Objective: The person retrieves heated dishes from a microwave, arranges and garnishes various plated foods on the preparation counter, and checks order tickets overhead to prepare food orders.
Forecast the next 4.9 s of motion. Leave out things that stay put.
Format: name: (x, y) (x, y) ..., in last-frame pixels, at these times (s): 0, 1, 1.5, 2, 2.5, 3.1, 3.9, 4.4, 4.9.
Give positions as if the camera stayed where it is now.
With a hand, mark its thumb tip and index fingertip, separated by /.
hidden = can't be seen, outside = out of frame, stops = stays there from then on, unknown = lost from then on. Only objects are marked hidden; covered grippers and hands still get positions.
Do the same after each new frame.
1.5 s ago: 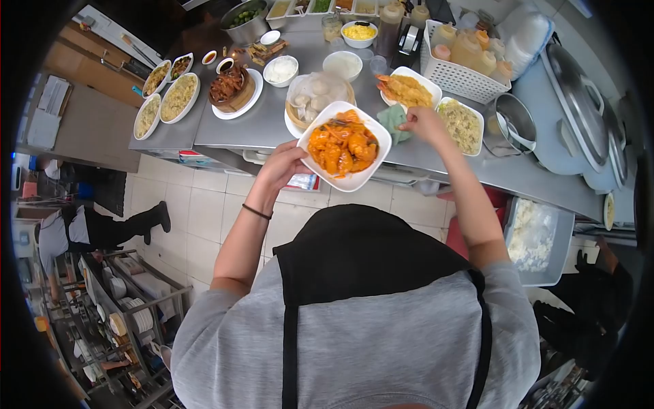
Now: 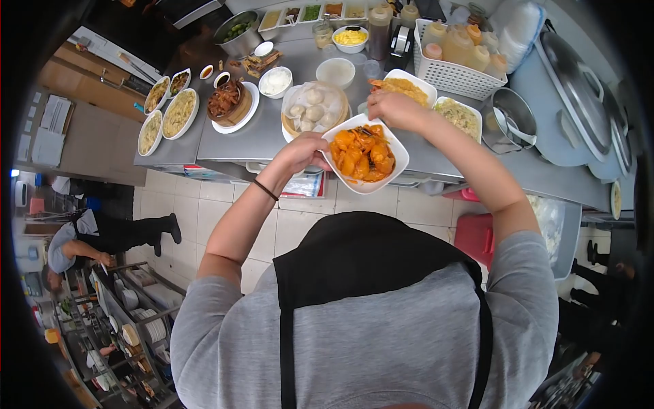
white square bowl of orange glazed food: (364, 154) (360, 146) (344, 125) (344, 118) (347, 117) (352, 106) (246, 162) (194, 172) (163, 180)
green cloth: hidden hidden (393, 147) (408, 109) (405, 106) (386, 148) (378, 148) hidden hidden
left hand: (327, 144)/(334, 145) (325, 141)/(333, 140) (308, 131)/(316, 126) (307, 127)/(314, 120) (310, 131)/(317, 122) (327, 129)/(329, 118) (233, 191)/(236, 180) unknown
right hand: (377, 114)/(371, 112) (393, 128)/(384, 122) (403, 148)/(392, 146) (399, 100)/(403, 96) (395, 84)/(394, 87) (377, 144)/(379, 136) (398, 141)/(390, 135) unknown

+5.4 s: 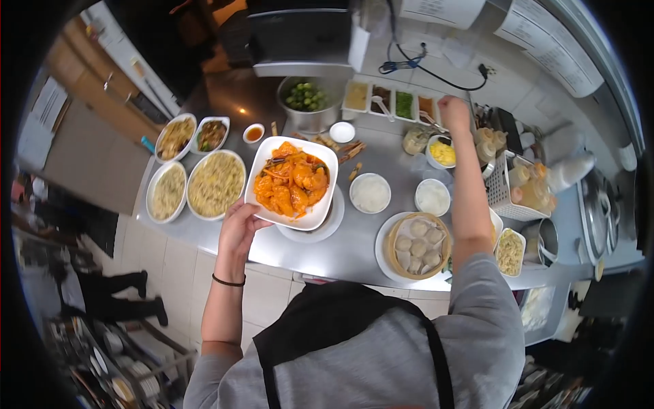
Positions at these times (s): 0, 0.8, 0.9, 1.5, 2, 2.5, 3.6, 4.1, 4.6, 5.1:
white square bowl of orange glazed food: (291, 182) (358, 140) (361, 139) (366, 137) (293, 150) (213, 93) (223, 92) stops
large plate of yellow fried rice: (217, 184) (217, 184) (217, 184) (217, 184) (217, 184) (217, 184) (212, 186) (212, 167) stops
plate of stir-fried noodles: (176, 137) (176, 137) (176, 137) (176, 137) (176, 137) (176, 137) (176, 141) (183, 127) (184, 119) (184, 119)
small white garnish spoon: (431, 121) (432, 117) (434, 115) (412, 94) (423, 116) hidden hidden hidden hidden hidden
wooden clothespin: (274, 129) (274, 129) (274, 129) (274, 129) (274, 129) (274, 129) (274, 129) (274, 129) (274, 129) (288, 130)
left hand: (256, 201)/(265, 189) (330, 140)/(336, 141) (334, 140)/(341, 140) (341, 139)/(347, 139) (263, 161)/(271, 159) (203, 102)/(207, 101) (158, 161)/(161, 161) (168, 144)/(169, 144) (148, 161)/(147, 162) (155, 207)/(157, 202)
right hand: (440, 100)/(441, 100) (444, 114)/(442, 115) (449, 117)/(448, 117) (434, 106)/(429, 98) (430, 111)/(432, 97) (430, 142)/(433, 131) (227, 200)/(234, 195) (224, 180)/(235, 177) (241, 142)/(245, 135) (268, 126)/(270, 126)

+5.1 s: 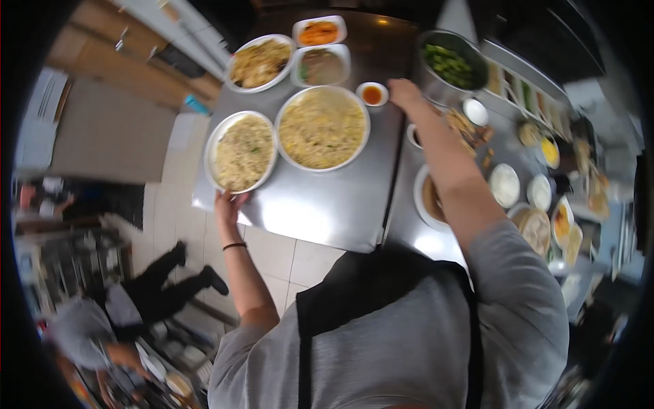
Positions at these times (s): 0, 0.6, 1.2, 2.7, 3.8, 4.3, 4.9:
smaller plate of pale fried rice: (242, 152) (238, 137) stops
wooden clothespin: (439, 101) (499, 123) hidden hidden hidden hidden hidden
metal serving spoon: hidden hidden hidden hidden (499, 259) (397, 266) (337, 165)
left hand: (229, 186)/(228, 178) (204, 172)/(201, 170) (498, 275)/(509, 262) (451, 298)/(444, 294) (379, 300)/(372, 288) (352, 288)/(348, 277) (340, 262)/(341, 256)
right hand: (392, 84)/(391, 83) (508, 134)/(508, 119) (568, 221)/(565, 197) (509, 260)/(505, 254) (504, 268)/(500, 266) (408, 265)/(411, 259) (351, 170)/(347, 164)

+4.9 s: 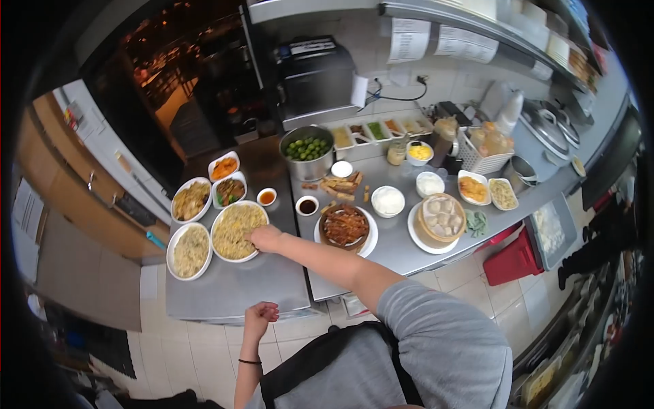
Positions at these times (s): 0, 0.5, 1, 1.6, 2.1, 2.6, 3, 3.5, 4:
left hand: (277, 308)/(277, 305) (354, 149)/(356, 165) (382, 60)/(375, 50) (406, 36)/(404, 34) (402, 39)/(402, 40) (399, 39)/(397, 40) (395, 39)/(394, 39) (393, 48)/(395, 48) (392, 56)/(391, 57)
right hand: (257, 241)/(255, 239) (415, 107)/(416, 89) (469, 36)/(472, 23) (439, 27)/(450, 3) (438, 29)/(449, 4) unknown

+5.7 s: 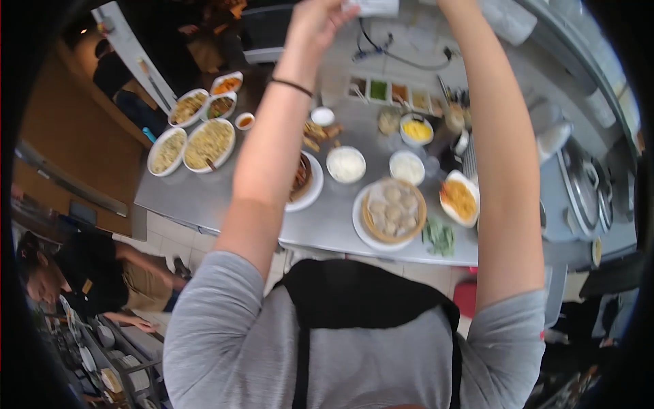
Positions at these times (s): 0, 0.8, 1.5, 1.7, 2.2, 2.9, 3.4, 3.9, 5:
white dish of fried shrimp tempura: (460, 198) (460, 198) (460, 198) (460, 198) (460, 198) (463, 193) (275, 165) (174, 192) (172, 184)

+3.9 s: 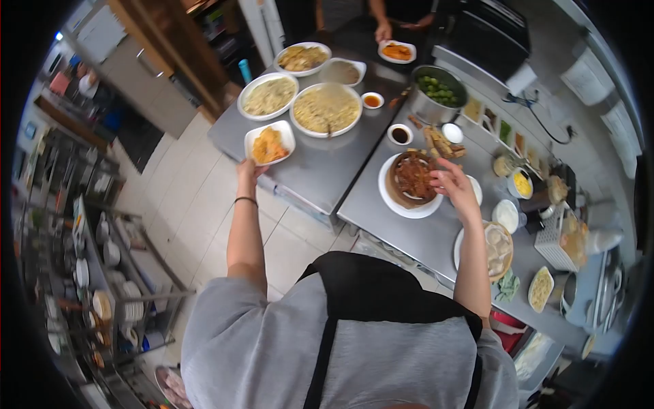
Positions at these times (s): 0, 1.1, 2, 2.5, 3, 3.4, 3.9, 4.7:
white dish of fried shrimp tempura: (270, 144) (284, 140) stops
left hand: (254, 157)/(256, 153) (567, 88)/(565, 84) (579, 76)/(579, 75) (581, 73)/(582, 73) (583, 71)/(584, 70) (586, 71)/(587, 71) (582, 83)/(577, 80) (417, 92)/(417, 62)

